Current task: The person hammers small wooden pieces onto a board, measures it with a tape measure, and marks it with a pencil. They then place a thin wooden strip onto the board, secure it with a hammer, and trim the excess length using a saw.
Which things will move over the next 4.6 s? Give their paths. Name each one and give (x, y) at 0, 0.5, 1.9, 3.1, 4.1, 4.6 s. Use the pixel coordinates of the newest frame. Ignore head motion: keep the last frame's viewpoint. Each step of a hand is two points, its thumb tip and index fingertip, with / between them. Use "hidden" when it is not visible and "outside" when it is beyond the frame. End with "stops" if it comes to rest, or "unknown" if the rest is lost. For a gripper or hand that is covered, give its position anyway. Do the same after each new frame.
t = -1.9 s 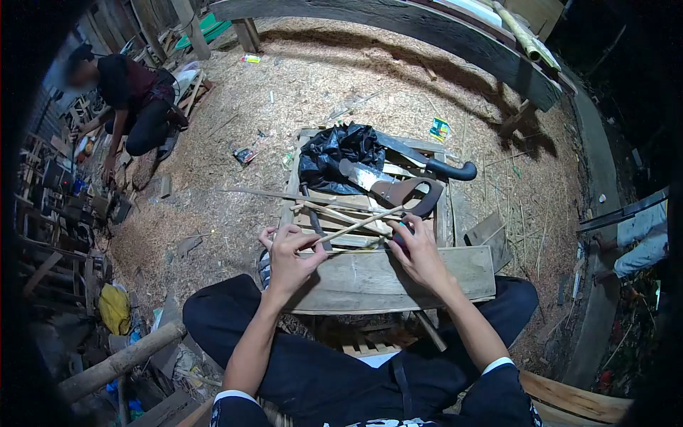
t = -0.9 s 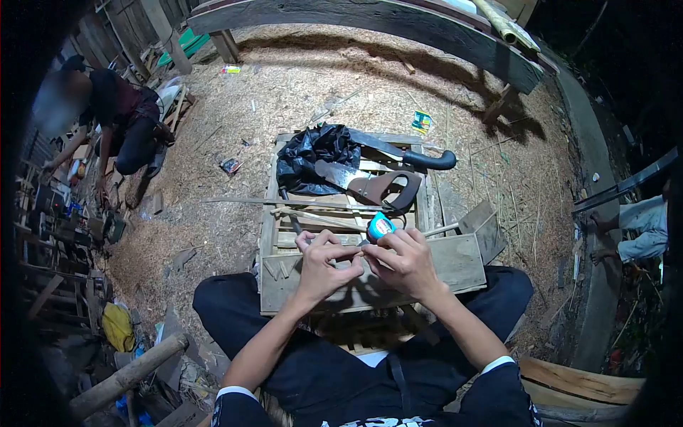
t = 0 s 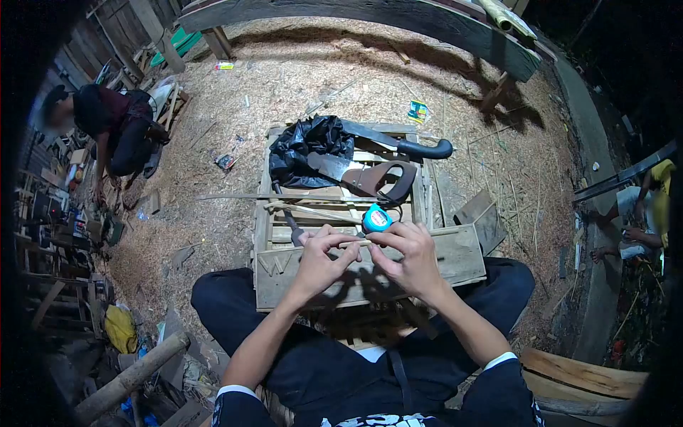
thin wooden strip: (403, 237) (401, 243) (393, 250) (393, 251) (421, 251) (424, 244)
left hand: (358, 247)/(358, 241) (357, 246)/(357, 244) (359, 256)/(363, 243) (362, 257)/(366, 244) (368, 305)/(364, 231) (343, 294)/(370, 234)
right hand: (372, 247)/(373, 237) (371, 247)/(372, 238) (370, 253)/(368, 246) (372, 249)/(370, 244) (408, 248)/(404, 232) (407, 240)/(404, 223)

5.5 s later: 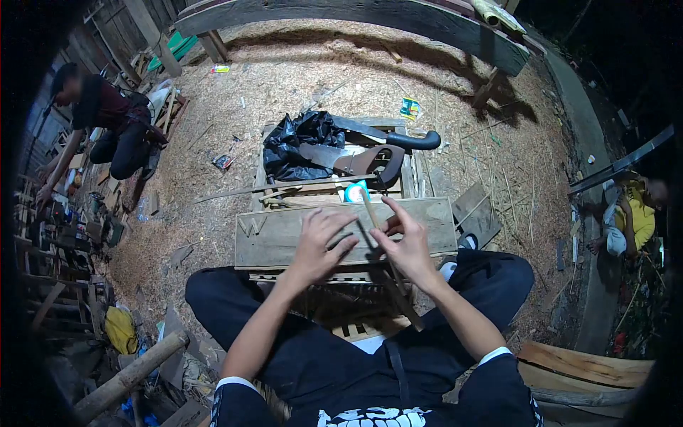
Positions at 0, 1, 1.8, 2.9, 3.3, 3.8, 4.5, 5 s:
thin wooden strip: (381, 237) (327, 246) (328, 247) (283, 231) (294, 226) (301, 223) (315, 216) (310, 214)
hammer with wooden handle: (399, 299) hidden (421, 276) (320, 210) (291, 214) (289, 221) stops
left hand: (356, 244)/(354, 214) (353, 266)/(358, 227) (350, 267)/(359, 230) (306, 224)/(303, 215) (317, 221)/(313, 211) (327, 220)/(324, 209) (335, 216)/(331, 200) (337, 216)/(337, 203)
right hand: (373, 229)/(381, 196) (392, 282)/(373, 241) (423, 291)/(409, 268) (349, 234)/(351, 210) (353, 230)/(354, 205) (365, 212)/(368, 203) (379, 186)/(370, 153) (378, 184)/(371, 157)

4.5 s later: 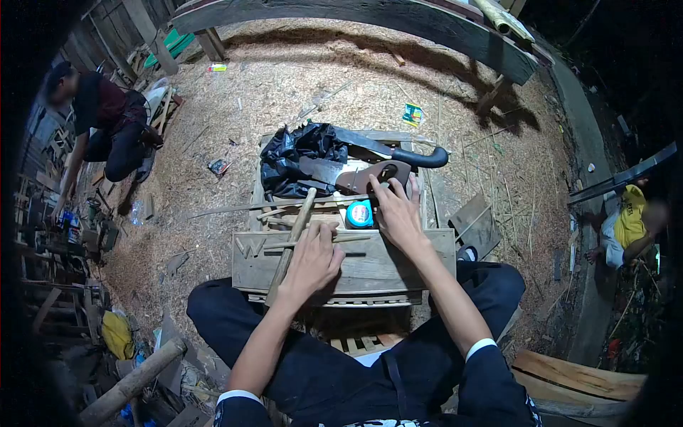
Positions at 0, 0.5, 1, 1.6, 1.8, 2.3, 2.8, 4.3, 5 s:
thin wooden strip: (317, 241) (312, 240) (305, 240) (313, 240) (318, 245) (392, 254) (421, 254) stops
hand saw with brown handle: (355, 177) (359, 185) (363, 191) (384, 187) (415, 183) (458, 251) (468, 266) (463, 268) (462, 272)
hammer with wooden handle: (291, 243) (291, 243) (271, 243) (279, 249) stops
left hand: (338, 241)/(334, 224) (340, 242)/(340, 229) (329, 230)/(327, 220) (336, 231)/(334, 221) (344, 241)/(343, 232) (412, 260)/(416, 251) (443, 257)/(448, 247) stops
right hand: (383, 206)/(375, 172) (382, 204)/(376, 177) (397, 206)/(385, 187) (417, 222)/(420, 202) (436, 223)/(438, 210) (460, 298)/(467, 284) (468, 306)/(475, 294) (458, 308)/(468, 293) (455, 313)/(469, 297)

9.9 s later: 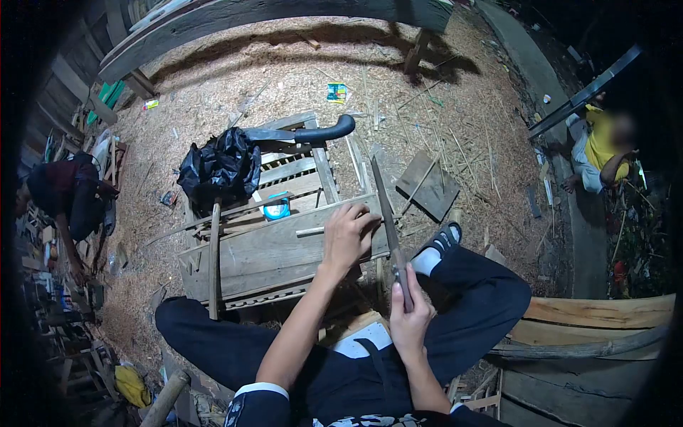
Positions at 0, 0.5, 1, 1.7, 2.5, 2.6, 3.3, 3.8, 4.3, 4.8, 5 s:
hand saw with brown handle: (393, 239) (393, 240) (396, 260) (397, 246) (394, 246) (394, 253) (395, 261) (396, 255) (395, 255) (396, 257) (393, 239)
right hand: (397, 284)/(410, 261) (398, 284)/(409, 261) (400, 306)/(413, 283) (401, 289)/(412, 269) (396, 290)/(408, 267) (396, 296)/(409, 273) (395, 308)/(407, 285) (397, 301)/(410, 279) (397, 298)/(410, 277) (398, 300)/(411, 279) (393, 289)/(406, 269)

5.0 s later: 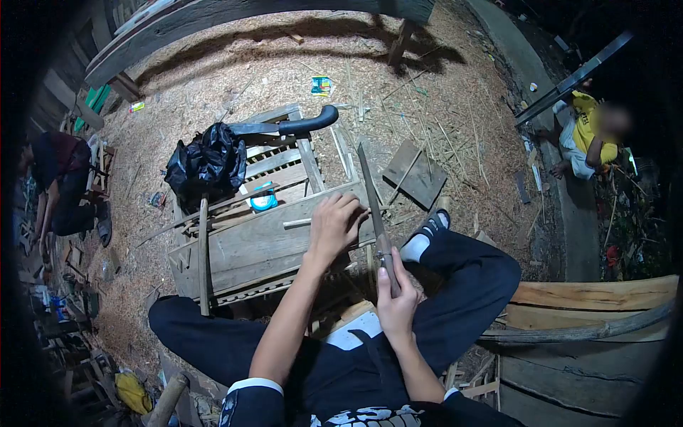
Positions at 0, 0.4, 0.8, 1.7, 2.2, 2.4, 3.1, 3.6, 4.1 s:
hand saw with brown handle: (380, 224) (380, 227) (382, 238) (387, 226) (386, 219) (386, 226) (388, 232) (386, 223) (387, 219)
right hand: (383, 275)/(394, 254) (382, 271)/(392, 251) (384, 283)/(395, 261) (388, 271)/(399, 250) (389, 265)/(402, 240) (387, 268)/(400, 245) (393, 275)/(404, 252) (392, 268)/(402, 247) (392, 263)/(402, 242)

